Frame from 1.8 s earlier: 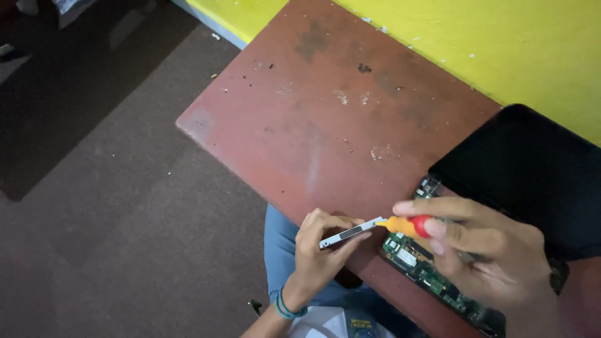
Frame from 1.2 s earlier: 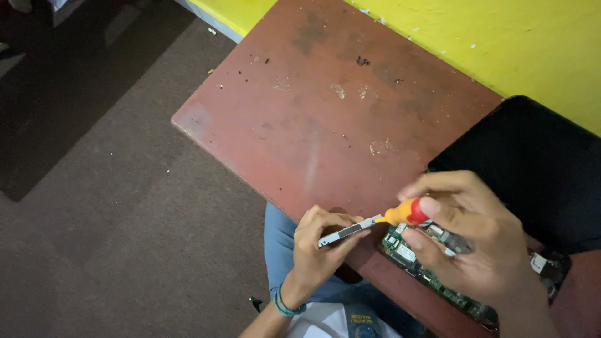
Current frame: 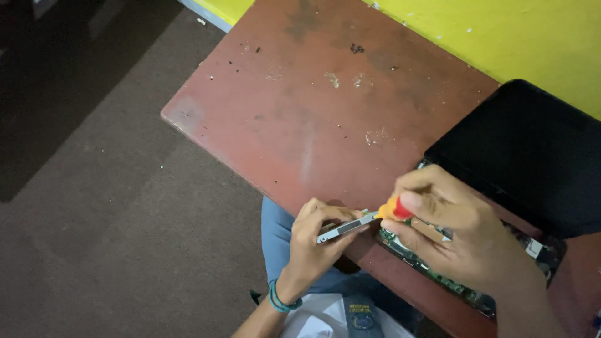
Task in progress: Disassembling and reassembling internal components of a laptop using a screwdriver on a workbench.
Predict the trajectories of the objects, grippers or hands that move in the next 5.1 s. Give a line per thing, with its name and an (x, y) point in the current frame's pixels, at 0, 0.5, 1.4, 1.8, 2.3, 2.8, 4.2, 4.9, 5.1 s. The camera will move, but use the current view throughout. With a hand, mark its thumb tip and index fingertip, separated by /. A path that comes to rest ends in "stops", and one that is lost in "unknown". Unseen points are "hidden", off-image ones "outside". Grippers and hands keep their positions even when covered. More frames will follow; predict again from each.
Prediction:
orange screwdriver with red cap: (393, 209) (397, 208) (359, 132) (359, 135) (478, 305) outside outside outside outside
hard drive in silver caddy: (348, 226) (349, 226) (349, 227) (345, 222) (422, 280) (501, 307) (495, 292) (508, 303) (512, 319)
left hand: (366, 226)/(350, 220) (366, 225)/(351, 218) (354, 236)/(346, 217) (343, 232)/(337, 220) (435, 296)/(435, 274) (488, 329)/(509, 309) (481, 309)/(494, 288) (485, 298)/(496, 281) (477, 292)/(500, 296)
right hand: (392, 219)/(394, 203) (384, 221)/(401, 184) (348, 140)/(354, 138) (356, 143)/(357, 141) (451, 303)/(450, 282) outside/(503, 332) outside/(489, 317) outside outside

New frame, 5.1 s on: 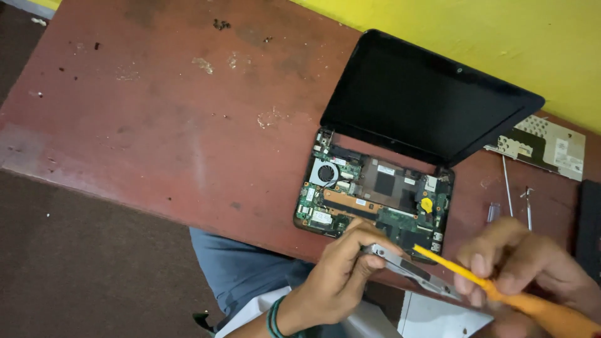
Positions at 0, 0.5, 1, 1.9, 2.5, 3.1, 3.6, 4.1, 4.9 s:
orange screwdriver with red cap: (512, 299) (513, 317) (490, 296) (487, 251) (485, 245) (475, 253) (471, 260) (463, 259) (472, 248)
hard drive in silver caddy: (411, 269) (404, 266) (392, 262) (403, 263) (399, 262) (399, 266) (382, 264) (376, 265) (370, 258)
left hand: (377, 256)/(401, 249) (374, 253)/(397, 254) (372, 254)/(397, 256) (380, 255)/(391, 252) (375, 249)/(385, 244) (377, 252)/(387, 246) (358, 250)/(384, 244) (363, 253)/(382, 244) (360, 247)/(374, 239)
right hand: (546, 298)/(499, 286) (505, 323)/(496, 294) (479, 319)/(468, 270) (560, 277)/(527, 218) (559, 248)/(569, 238) (524, 264)/(512, 228) (505, 268)/(490, 247) (492, 288)/(468, 243) (505, 247)/(504, 263)

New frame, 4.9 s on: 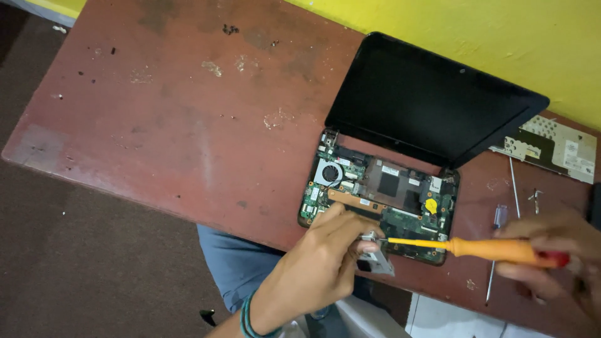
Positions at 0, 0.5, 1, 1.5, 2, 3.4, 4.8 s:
orange screwdriver with red cap: (479, 249) (477, 253) (466, 258) (452, 246) (309, 143) (482, 228) (488, 211)
hard drive in silver caddy: (375, 256) (378, 261) (374, 259) (354, 251) (261, 220) (343, 187) (392, 185)
left hand: (365, 245)/(379, 237) (374, 243)/(381, 238) (365, 244)/(377, 238) (329, 245)/(347, 241) (209, 201)/(221, 210) (355, 203)/(335, 154) (386, 208)/(394, 150)
right hand: (512, 247)/(512, 264) (511, 266)/(505, 231) (478, 268)/(478, 246) (462, 250)/(456, 238) (304, 158)/(290, 135) (476, 236)/(498, 219) (408, 213)/(412, 178)

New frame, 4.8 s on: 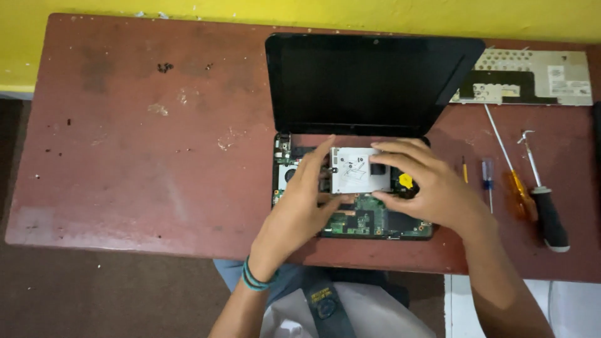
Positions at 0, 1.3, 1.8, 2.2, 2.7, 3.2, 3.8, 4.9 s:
orange screwdriver with red cap: (465, 172) (465, 172) (465, 172) (465, 172) (485, 192) (480, 195) (484, 217) (424, 297)
left hand: (347, 199)/(336, 140) (327, 175)/(335, 164) (329, 176)/(340, 173) (328, 192)/(342, 174) (194, 190)/(197, 181) (175, 163)/(177, 155) (222, 197)/(225, 210) (341, 246)/(338, 232)
right hand: (378, 196)/(369, 160) (381, 194)/(377, 165) (383, 194)/(378, 162) (381, 190)/(374, 159) (469, 198)/(478, 190) (464, 211)/(485, 188) (468, 226)/(498, 215) (449, 292)/(421, 305)

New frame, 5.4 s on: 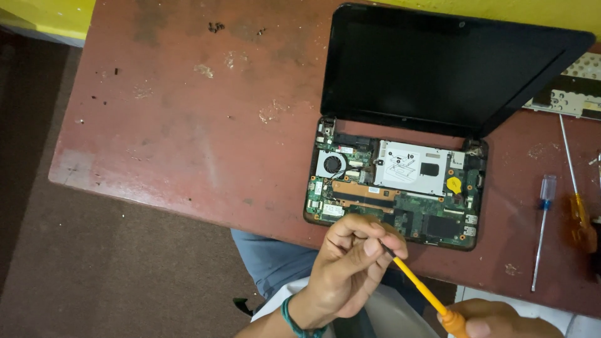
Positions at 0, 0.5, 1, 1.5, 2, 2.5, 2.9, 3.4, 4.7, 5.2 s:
orange screwdriver with red cap: (441, 310) (432, 311) (438, 319) (506, 297) (584, 180) (530, 215) (525, 216) (510, 224) (520, 203) (523, 194)
left hand: (378, 243)/(381, 232) (383, 248)/(385, 237) (387, 260)/(395, 254) (430, 265)/(447, 231) (435, 210)/(440, 186) (431, 204)/(444, 179) (428, 204)/(442, 177) (429, 201)/(441, 176) (502, 205)/(511, 194) (484, 197)/(540, 175)
right hand: (467, 326)/(447, 325) (442, 322)/(442, 308) (437, 314)/(440, 320) (518, 317)/(530, 316) outside/(590, 170) (498, 209)/(506, 193) (491, 209)/(496, 193) (469, 218)/(486, 199) (483, 224)/(520, 187) (515, 218)/(534, 192)

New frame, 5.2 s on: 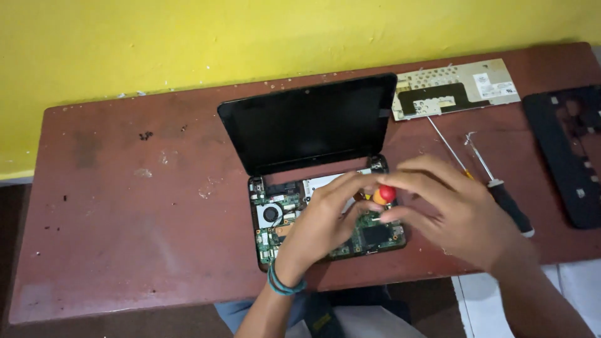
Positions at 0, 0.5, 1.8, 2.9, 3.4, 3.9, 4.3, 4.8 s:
orange screwdriver with red cap: (383, 195) (382, 200) (387, 201) (380, 199) (416, 212) (473, 220) (445, 237) (449, 301)
left hand: (369, 204)/(388, 178) (356, 206)/(384, 177) (370, 205)/(389, 183) (360, 206)/(374, 173) (157, 214)/(159, 199) (162, 213)/(170, 205) (215, 241)/(220, 238) (339, 291)/(343, 281)
right hand: (383, 215)/(387, 192) (388, 212)/(369, 181) (379, 215)/(390, 197) (385, 212)/(379, 192) (402, 217)/(401, 203) (460, 217)/(461, 214) (421, 244)/(436, 232) (465, 281)/(428, 288)

